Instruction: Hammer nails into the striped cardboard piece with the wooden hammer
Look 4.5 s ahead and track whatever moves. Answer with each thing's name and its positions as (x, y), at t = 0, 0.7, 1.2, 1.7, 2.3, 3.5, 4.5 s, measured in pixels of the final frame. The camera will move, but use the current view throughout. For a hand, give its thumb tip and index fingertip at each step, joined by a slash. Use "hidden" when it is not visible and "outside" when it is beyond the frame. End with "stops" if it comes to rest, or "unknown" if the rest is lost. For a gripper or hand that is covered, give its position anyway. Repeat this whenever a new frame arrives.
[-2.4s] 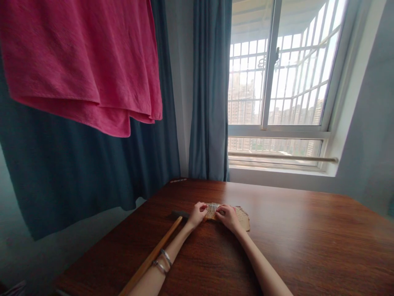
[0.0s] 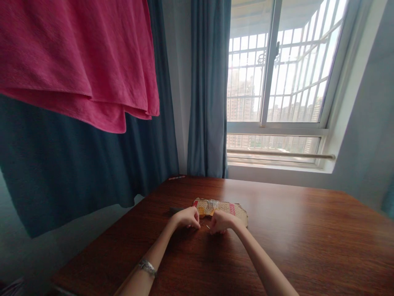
left hand: (199, 228)/(198, 228) (205, 205)/(207, 202) (206, 204)/(208, 205) (205, 209)/(204, 211) (199, 234)/(195, 233) (207, 205)/(210, 206) (200, 227)/(198, 229)
right hand: (212, 213)/(212, 215) (215, 207)/(215, 205) (212, 208)/(213, 205) (213, 212)/(213, 211) (209, 215)/(214, 220) (212, 208)/(212, 205) (211, 212)/(211, 212)

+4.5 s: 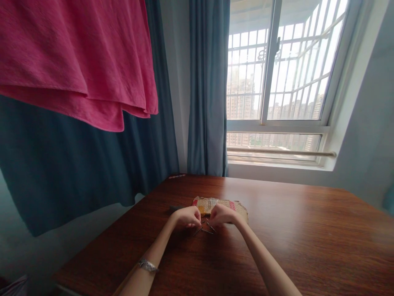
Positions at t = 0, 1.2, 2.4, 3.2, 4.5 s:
wooden-handled hammer: (159, 238) (159, 238) (159, 238) (155, 243) (180, 236)
left hand: (200, 226)/(198, 227) (209, 206)/(212, 207) (199, 223)/(197, 226) (166, 231)/(167, 227) (218, 246)/(229, 237)
right hand: (212, 210)/(212, 210) (210, 206)/(211, 202) (211, 230)/(212, 232) (213, 227)/(215, 215) (223, 219)/(231, 199)

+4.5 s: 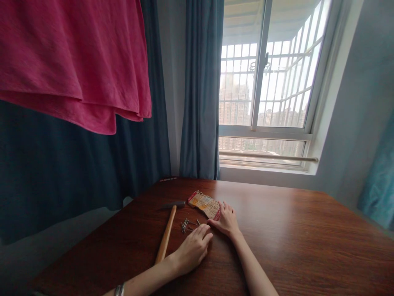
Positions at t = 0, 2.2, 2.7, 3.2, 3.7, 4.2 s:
striped cardboard piece: (205, 205) (231, 227) (230, 230) (234, 230) (248, 235) (256, 238)
left hand: (204, 246)/(214, 237) (211, 223)/(225, 207) (210, 226)/(225, 212) (214, 228)/(227, 209) (241, 215)/(235, 217) (245, 220)/(242, 223)

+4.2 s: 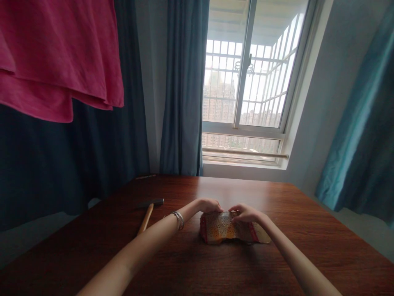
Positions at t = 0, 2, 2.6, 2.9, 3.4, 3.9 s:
left hand: (223, 213)/(220, 216) (230, 221)/(228, 222) (229, 219)/(226, 220) (224, 217)/(223, 215) (227, 234)/(226, 224) (226, 233)/(225, 222)
right hand: (232, 220)/(229, 214) (237, 216)/(232, 215) (237, 217)/(236, 217) (236, 217)/(237, 217) (237, 216)/(238, 221) (261, 207)/(259, 211)

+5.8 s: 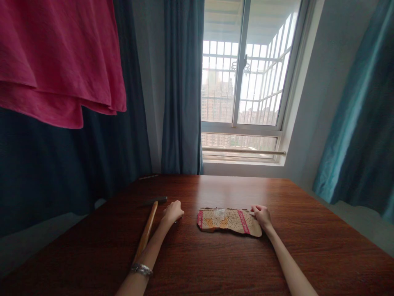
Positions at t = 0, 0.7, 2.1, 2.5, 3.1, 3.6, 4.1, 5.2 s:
metal nail: (182, 214) (187, 214) (224, 202) (225, 205) (223, 206) (224, 207) (224, 208) hidden
left hand: (180, 213)/(181, 209) (189, 211)/(187, 209) (224, 204)/(225, 206) (225, 206)/(225, 208) (222, 208)/(223, 209) stops
right hand: (251, 206)/(252, 206) (251, 206)/(252, 205) (230, 219)/(229, 209) (230, 219)/(229, 208) (231, 218)/(229, 208) (230, 219)/(229, 208) (230, 218)/(229, 208) (214, 205)/(208, 202)

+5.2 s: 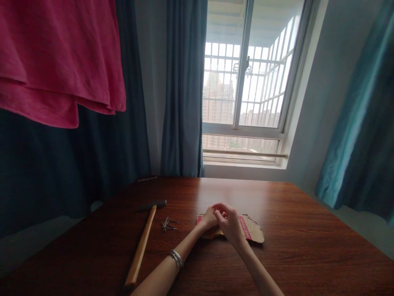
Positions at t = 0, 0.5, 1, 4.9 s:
right hand: (216, 212)/(210, 208) (120, 268)/(146, 247) (141, 257)/(150, 248) unknown

